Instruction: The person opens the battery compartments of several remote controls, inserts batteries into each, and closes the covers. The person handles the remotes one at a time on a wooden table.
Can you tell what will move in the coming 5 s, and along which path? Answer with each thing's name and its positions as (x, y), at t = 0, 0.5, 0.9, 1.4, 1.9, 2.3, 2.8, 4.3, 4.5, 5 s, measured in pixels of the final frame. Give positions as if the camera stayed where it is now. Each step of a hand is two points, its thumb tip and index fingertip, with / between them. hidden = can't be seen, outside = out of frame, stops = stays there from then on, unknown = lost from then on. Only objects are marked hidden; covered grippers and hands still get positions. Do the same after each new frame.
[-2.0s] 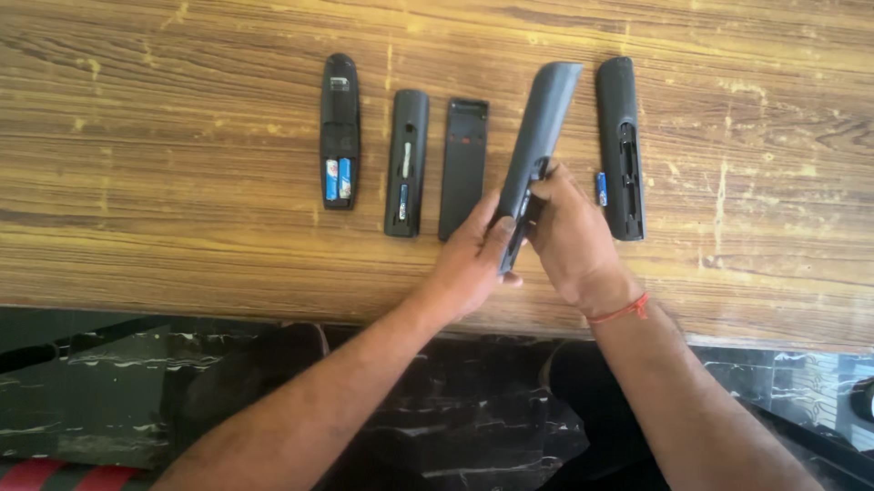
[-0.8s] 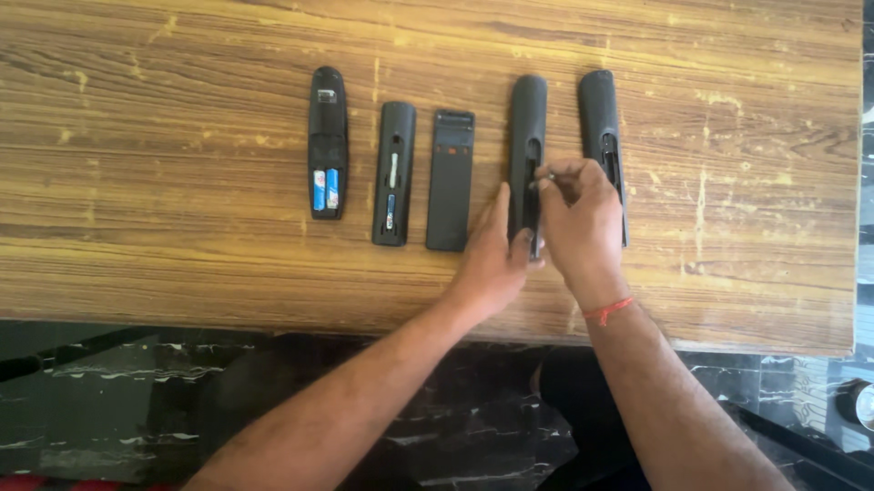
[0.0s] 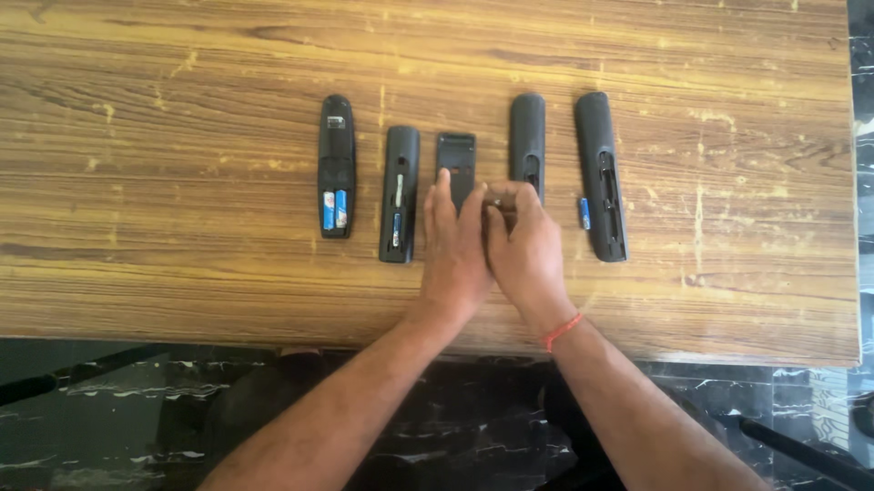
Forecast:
flat rectangular black remote: (457, 184) (466, 195) (476, 236) (490, 264) (486, 268) (473, 269) (467, 269) (470, 281) stops
black and silver battery: (496, 203) (497, 209) (512, 192) (495, 200) (482, 205) (473, 209) (467, 213) (475, 224) (478, 222) (482, 228)
blue battery: (584, 213) (584, 213) (584, 213) (584, 213) (584, 213) (575, 212) (564, 211) (474, 217) stops
left hand: (495, 230)/(478, 184) (477, 217)/(431, 175) (484, 223)/(488, 200) (475, 198)/(517, 216) (470, 202)/(504, 217) (452, 200)/(484, 222) (460, 212)/(473, 208) (468, 213)/(492, 228) (463, 210)/(488, 223) (469, 214)/(495, 225)
right hand: (493, 208)/(496, 190) (494, 214)/(499, 187) (519, 188)/(531, 173) (500, 199)/(502, 180) (492, 214)/(500, 179) (561, 202)/(562, 177) (574, 210)/(577, 203) (492, 224)/(494, 213) (510, 205)/(498, 194) (495, 216)/(486, 217)

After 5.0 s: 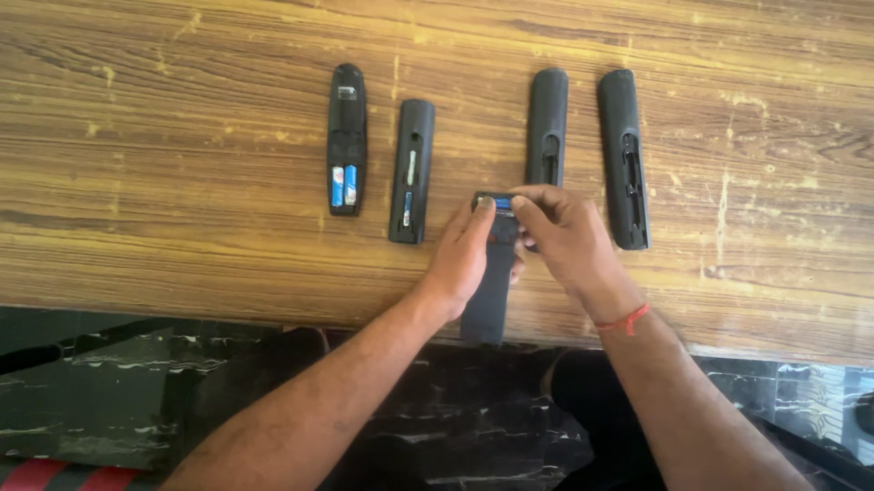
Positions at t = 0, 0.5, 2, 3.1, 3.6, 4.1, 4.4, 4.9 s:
flat rectangular black remote: (492, 269) (485, 225) (520, 168) (515, 157) stops
short rounded black remote: (412, 170) (412, 170) (451, 179) (514, 184) (491, 175) (481, 171) (435, 170) (445, 174)
black and silver battery: (501, 213) (486, 170) (519, 119) stops
blue battery: (498, 203) (488, 162) (520, 111) stops
white battery: (411, 166) (411, 166) (448, 177) hidden (510, 194) (496, 190) (491, 198) (489, 207)
blue battery: (407, 209) (407, 209) (465, 229) hidden hidden hidden (448, 222) (454, 225)
left hand: (487, 198)/(513, 210) (478, 188)/(456, 141) (483, 191)/(463, 166) (517, 230)/(516, 162) (503, 210)/(483, 155) (495, 206)/(474, 158) (453, 179)/(454, 172) (460, 187)/(460, 178)
right hand: (514, 201)/(504, 202) (511, 204)/(519, 175) (496, 240)/(497, 186) (527, 190)/(499, 175) (537, 193)/(526, 159) (502, 196)/(503, 194) (492, 197)/(500, 188) (503, 194)/(508, 183)

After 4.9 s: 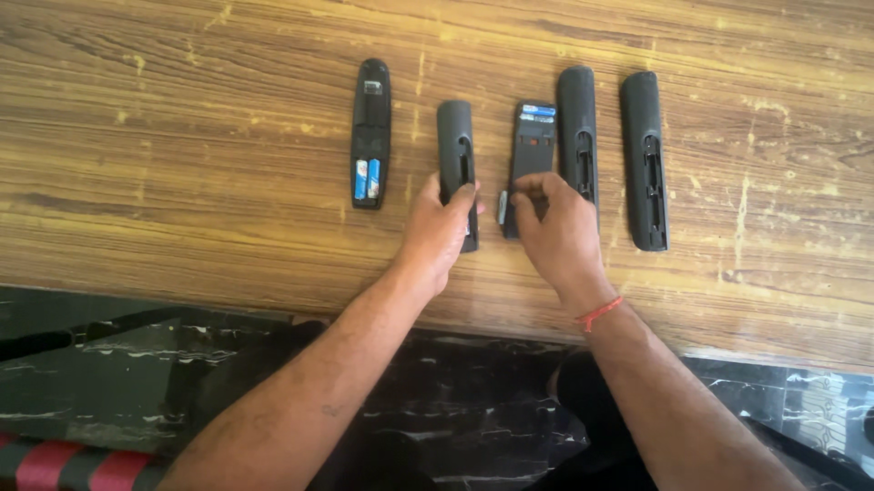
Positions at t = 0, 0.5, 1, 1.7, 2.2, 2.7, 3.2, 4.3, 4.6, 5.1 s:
long rounded black remote: (578, 151) (578, 151) (578, 151) (578, 151) (578, 151) (578, 151) (578, 151) (567, 151) (578, 145) (490, 145)
short rounded black remote: (459, 173) (465, 147) (491, 154) (493, 159) (498, 168) (492, 159) (493, 169) (428, 157) stops
blue battery: (467, 225) (481, 194) (492, 206) (495, 218) (496, 225) (495, 209) (490, 224) (605, 168) (578, 171) (527, 176)
left hand: (473, 187)/(474, 178) (462, 166)/(479, 151) (485, 174)/(494, 142) (487, 182)/(494, 145) (489, 190)/(496, 159) (486, 178)/(496, 150) (485, 190)/(494, 161) (485, 187)/(471, 138) (522, 236)/(523, 197) (485, 197)/(503, 172)
right hand: (517, 195)/(521, 184) (506, 207)/(520, 167) (513, 206)/(522, 168) (510, 206)/(516, 179) (516, 207)/(519, 185) (540, 195)/(548, 169) (497, 218)/(518, 183) (555, 208)/(589, 190) (567, 185)/(607, 168) (497, 222)/(525, 184)

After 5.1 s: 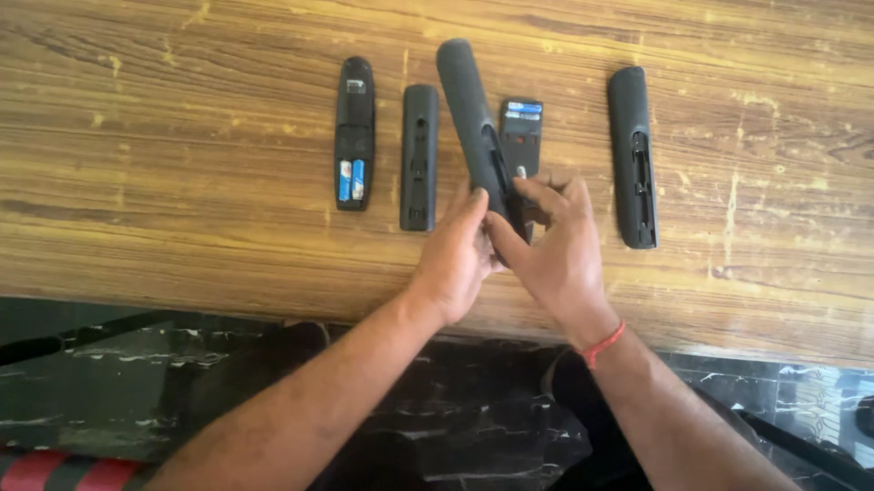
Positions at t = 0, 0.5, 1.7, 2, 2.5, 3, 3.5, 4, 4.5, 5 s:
long rounded black remote: (482, 143) (470, 141) (433, 103) (431, 108) (462, 129) (504, 158) (503, 160) (480, 141) (533, 156) (593, 166)
white battery: (491, 204) (491, 204) (491, 204) (491, 204) (514, 174) (517, 173) (507, 177) (484, 163) (546, 172) (596, 179)
blue battery: (520, 173) (516, 186) (448, 183) (449, 187) (470, 203) (498, 230) (494, 233) (485, 216) hidden hidden
left hand: (478, 195)/(496, 169) (456, 178)/(485, 160) (418, 156)/(430, 132) (417, 156)/(430, 134) (443, 172)/(467, 155) (478, 198)/(495, 176) (479, 200)/(494, 176) (462, 182)/(490, 167) (514, 210)/(528, 170) (518, 225)/(522, 204)
right hand: (490, 220)/(519, 181) (527, 196)/(545, 166) (518, 206)/(513, 179) (486, 230)/(494, 185) (502, 198)/(529, 150) (505, 196)/(528, 154) (508, 193)/(508, 162) (495, 206)/(508, 176) (517, 194)/(547, 171) (577, 198)/(609, 176)

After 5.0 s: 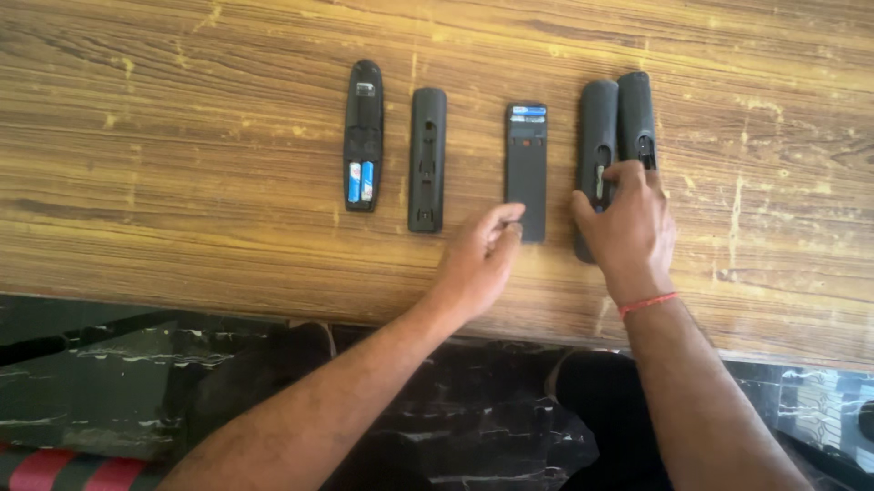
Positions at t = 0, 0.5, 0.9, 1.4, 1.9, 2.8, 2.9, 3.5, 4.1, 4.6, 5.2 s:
flat rectangular black remote: (526, 172) (518, 182) (495, 220) (504, 231) (501, 239) (502, 252) (502, 252) (498, 252) (502, 257) (506, 262) (507, 265)
black and silver battery: (527, 119) (508, 131) (468, 168) (512, 177) (501, 183) (513, 193) (513, 193) (531, 197) (557, 168) stops
blue battery: (529, 110) (506, 122) (465, 161) (515, 167) (502, 173) (517, 186) (517, 186) (506, 185) (509, 190) (515, 197) hidden
left hand: (521, 227)/(524, 205) (509, 221)/(502, 191) (501, 209)/(509, 212) (517, 227)/(520, 202) (477, 193)/(522, 208) (498, 207)/(525, 208) (498, 209)/(521, 201) (486, 202)/(509, 210) (484, 206)/(514, 214) (499, 210)/(527, 224) (508, 220)/(527, 204)
right hand: (579, 199)/(611, 177) (521, 212)/(544, 170) (506, 218)/(511, 201) (529, 191)/(536, 169) (534, 192)/(544, 164) (512, 202)/(526, 171) (513, 202)/(524, 173) (546, 193)/(536, 181) (537, 192)/(545, 171) (518, 198)/(528, 187) (527, 204)/(528, 196)

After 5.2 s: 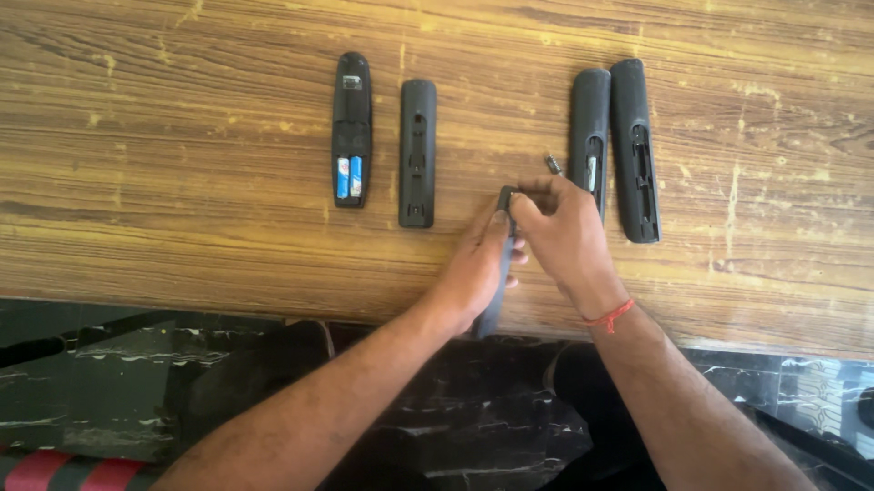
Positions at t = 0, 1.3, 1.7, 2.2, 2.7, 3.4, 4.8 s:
flat rectangular black remote: (501, 261) (493, 255) (490, 248) (499, 227) stops
short rounded black remote: (417, 153) (417, 153) (417, 153) (417, 153) (415, 145) (450, 157) (466, 156)
blue battery: hidden (503, 187) (534, 170) (547, 162) (517, 174) (507, 184) (468, 203)
left hand: (502, 215)/(521, 198) (479, 204)/(505, 206) (474, 201)/(495, 200) (499, 193)/(477, 150) (450, 193)/(422, 134) (478, 181)/(453, 155) (445, 160)/(481, 176)
right hand: (521, 198)/(522, 190) (531, 187)/(536, 177) (556, 164)/(576, 154) (572, 153)/(581, 153) (526, 186)/(527, 173) (533, 174)/(537, 162) (546, 176)/(554, 158)

